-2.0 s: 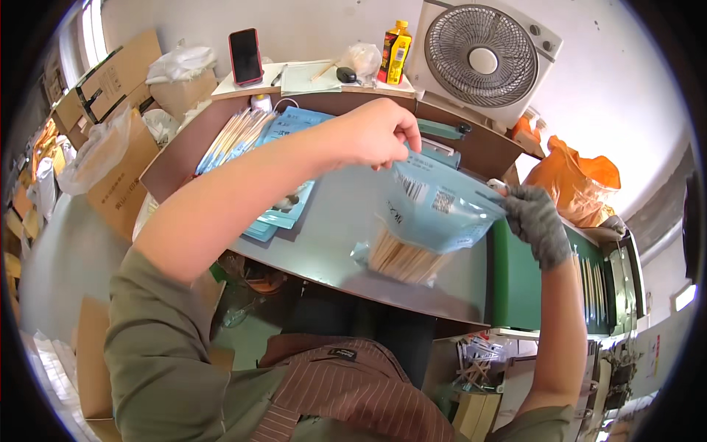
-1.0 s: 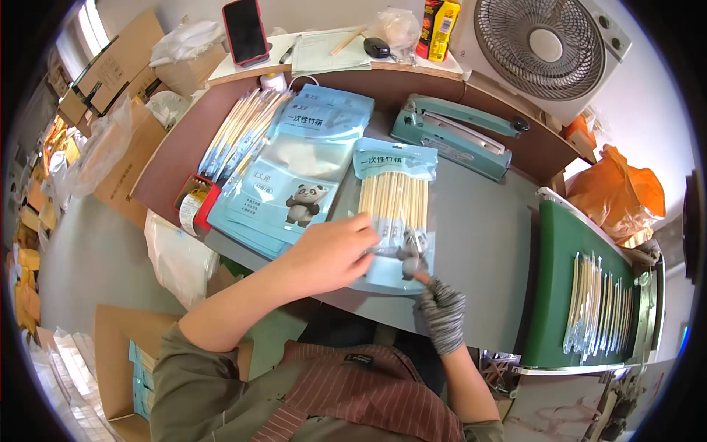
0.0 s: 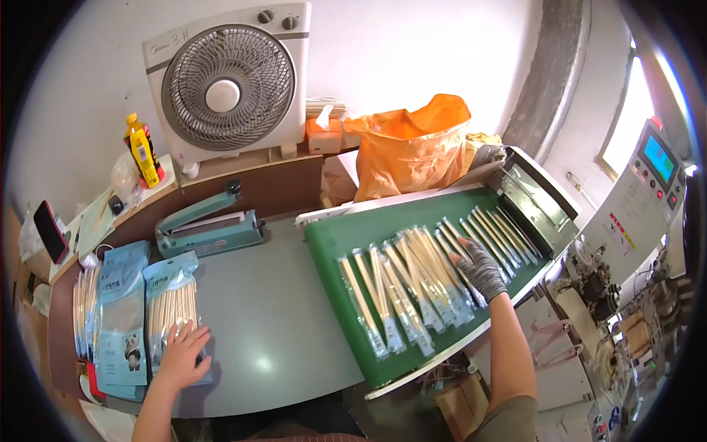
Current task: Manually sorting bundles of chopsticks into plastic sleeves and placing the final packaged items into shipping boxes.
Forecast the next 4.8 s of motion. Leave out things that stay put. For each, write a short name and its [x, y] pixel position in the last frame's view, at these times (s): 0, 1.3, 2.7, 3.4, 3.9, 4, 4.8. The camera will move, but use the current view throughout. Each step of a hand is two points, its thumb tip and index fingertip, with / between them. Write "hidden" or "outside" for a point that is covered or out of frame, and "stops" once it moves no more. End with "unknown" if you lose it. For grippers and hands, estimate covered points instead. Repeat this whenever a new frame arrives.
bundle of wrapped chopsticks: [420, 285] [248, 329] [262, 336] [258, 338] stops
handful of wrapped chopsticks: hidden [467, 275] [467, 275] [467, 275] [467, 275] [467, 275] [408, 292]
left hand: [214, 362]/[211, 337] [267, 318]/[241, 296] [258, 316]/[242, 293] unknown
right hand: [455, 260]/[467, 239] [289, 321]/[294, 307] [302, 322]/[301, 316] [287, 331]/[288, 324] [289, 332]/[289, 325] [288, 332]/[288, 325] [360, 276]/[361, 252]

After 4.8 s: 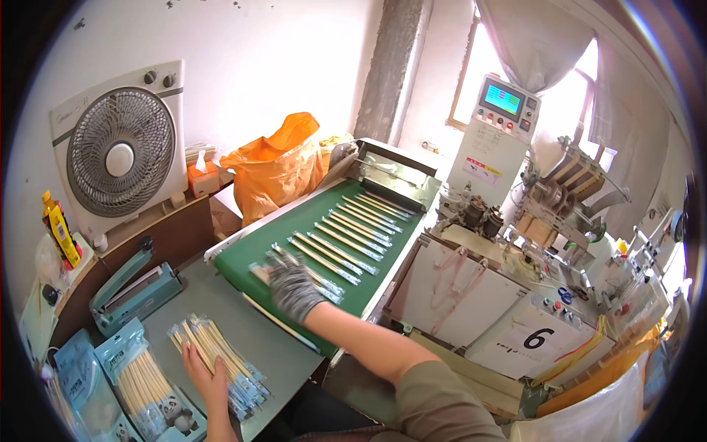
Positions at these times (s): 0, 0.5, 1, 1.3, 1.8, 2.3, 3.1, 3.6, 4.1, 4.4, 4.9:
blue panda plastic sleeve: [91, 396] [91, 396] [91, 396] [91, 396] [91, 396] [91, 396] [91, 396] [91, 396] [91, 396] [91, 396] [99, 429]
bundle of wrapped chopsticks: [220, 362] [221, 363] [222, 363] [221, 363] [220, 364] [236, 361] [190, 308] [218, 351] [236, 395] outside outside
handful of wrapped chopsticks: [315, 265] [322, 255] [341, 238] [365, 219] [359, 233] [234, 355] hidden hidden hidden hidden hidden
right hand: [273, 283]/[266, 264] [312, 269]/[318, 248] [334, 253]/[349, 232] [364, 238]/[382, 214] [362, 248]/[361, 221] [261, 324]/[280, 304] [198, 344]/[184, 293] [230, 387]/[207, 304] [217, 402]/[214, 328] [220, 406]/[225, 412] [213, 410]/[221, 417]

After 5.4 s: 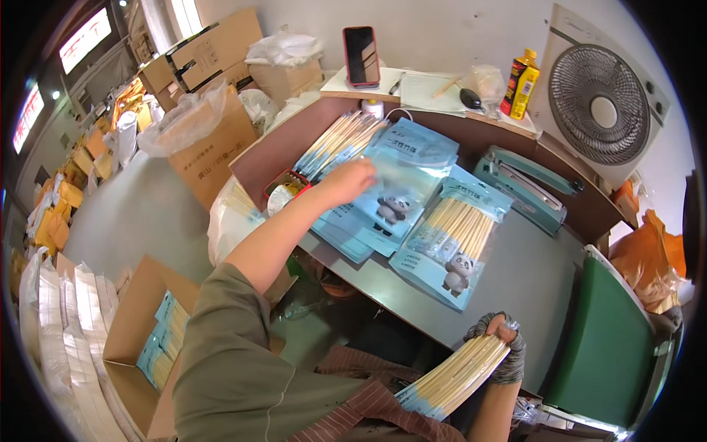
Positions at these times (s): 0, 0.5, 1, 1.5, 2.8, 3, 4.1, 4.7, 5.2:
blue panda plastic sleeve: [395, 199] [481, 253] [475, 261] [466, 264] [480, 292] [482, 317] [476, 356] [573, 289] [569, 258]
blue panda plastic sleeve: [404, 177] [478, 215] [485, 229] [490, 232] stops
bundle of wrapped chopsticks: [455, 376] [476, 400] [464, 376] [456, 369] [436, 387] [445, 378] [470, 365] [552, 307] [545, 283]
left hand: [375, 179]/[372, 176] [484, 318]/[486, 314] [485, 311]/[482, 310] [473, 319]/[473, 316] [465, 363]/[483, 358] [435, 368]/[455, 358] [400, 385]/[428, 377] [545, 237]/[555, 237] [567, 192]/[576, 200]
right hand: [504, 329]/[491, 333] [530, 369]/[516, 366] [509, 332]/[496, 336] [499, 322]/[486, 328] [474, 343]/[474, 330] [461, 384]/[450, 370] [452, 411]/[439, 402] [624, 302]/[615, 295] [613, 278]/[636, 229]

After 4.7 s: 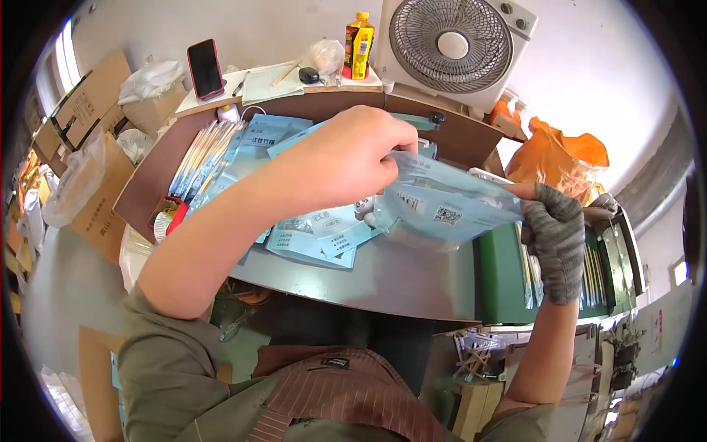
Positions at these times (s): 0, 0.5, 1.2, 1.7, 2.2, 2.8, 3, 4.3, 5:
blue panda bag of chopsticks: [315, 227] [315, 227] [315, 227] [316, 209] [317, 198] [313, 307] [264, 336] hidden hidden
blue panda plastic sleeve: [442, 204] [427, 178] [417, 110] [330, 202] [335, 201] [342, 290] [302, 296] hidden hidden
blue panda plastic sleeve: [337, 210] [337, 210] [401, 212] [412, 218] [412, 218] [412, 218] [412, 218] [412, 218] [339, 190]
bundle of wrapped chopsticks: [425, 230] [409, 209] [397, 133] [328, 202] [337, 193] [341, 292] [304, 300] hidden hidden
left hand: [382, 165]/[397, 162] [400, 117]/[416, 122] [402, 287]/[415, 259] [313, 241]/[310, 212] [323, 227]/[316, 197] [316, 303]/[335, 299] [287, 335]/[298, 296] [95, 391]/[80, 383] [349, 224]/[340, 199]
right hand: [517, 200]/[503, 197] [488, 179]/[499, 125] [452, 105]/[460, 97] [345, 257]/[352, 240] [353, 206]/[352, 212] [372, 312]/[367, 308] [336, 324]/[332, 303] [359, 275]/[372, 255] [458, 327]/[474, 318]

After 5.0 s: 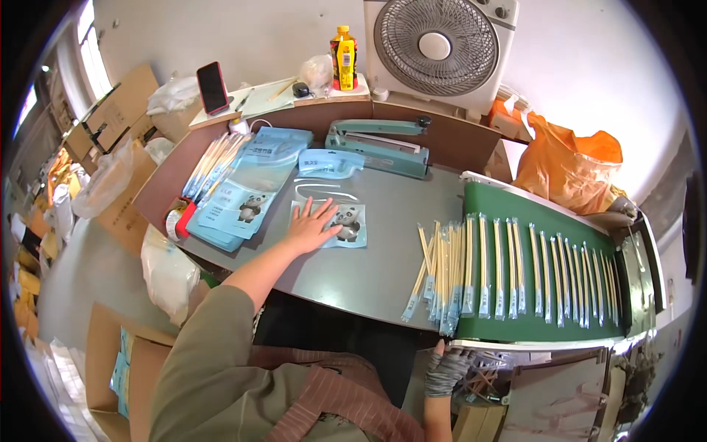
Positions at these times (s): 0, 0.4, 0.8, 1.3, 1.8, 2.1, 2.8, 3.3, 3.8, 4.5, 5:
blue panda plastic sleeve: [329, 199] [317, 217] [317, 217] [317, 217] [317, 217] [317, 217] [317, 217] [317, 217] [317, 217] [328, 217] [332, 223]
bundle of wrapped chopsticks: [444, 276] [441, 263] [395, 236] [396, 241] [407, 237] [401, 237] [390, 247] [379, 203] [333, 304] [330, 319] [324, 319]
left hand: [338, 231]/[332, 207] [385, 232]/[374, 198] [402, 248]/[386, 208] [389, 257]/[385, 218] [383, 260]/[381, 218] [397, 257]/[388, 219] [419, 224]/[396, 216] [407, 261]/[401, 185] [361, 316]/[362, 313] [324, 266]/[321, 262] [337, 276]/[337, 273]
right hand: [443, 341]/[460, 332] [419, 309]/[441, 288] [386, 294]/[394, 270] [579, 309]/[598, 308] [606, 311]/[617, 315] [544, 302]/[555, 289] [416, 230]/[427, 229] [395, 230]/[441, 179] [385, 285]/[376, 274] [390, 291]/[378, 294] [376, 292]/[366, 295]

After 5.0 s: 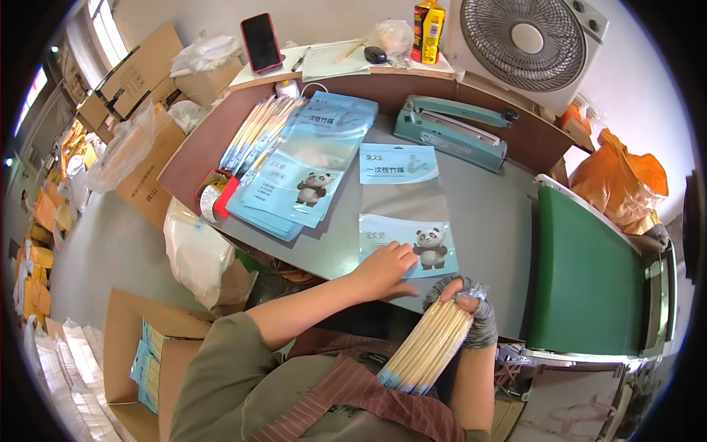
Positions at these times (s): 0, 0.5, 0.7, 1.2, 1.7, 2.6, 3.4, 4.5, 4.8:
blue panda plastic sleeve: [404, 210] [399, 231] [393, 224] [397, 226] [403, 226] [425, 278] [453, 136] [494, 181] [494, 181]
bundle of wrapped chopsticks: [433, 343] [442, 350] [436, 348] [414, 343] [399, 322] [425, 278] [456, 141] [419, 182] [419, 182]
left hand: [408, 271]/[408, 267] [374, 306]/[387, 290] [381, 289]/[385, 280] [398, 281]/[397, 277] [400, 316]/[407, 310] [361, 322]/[371, 304] [393, 109]/[427, 108] [469, 292]/[481, 262] [470, 294]/[487, 273]
right hand: [464, 301]/[449, 300] [487, 309]/[469, 307] [483, 309]/[465, 307] [440, 304]/[421, 302] [429, 287]/[415, 277] [470, 335]/[468, 324] [527, 159]/[516, 144] [580, 328]/[592, 322] [586, 346]/[585, 357]

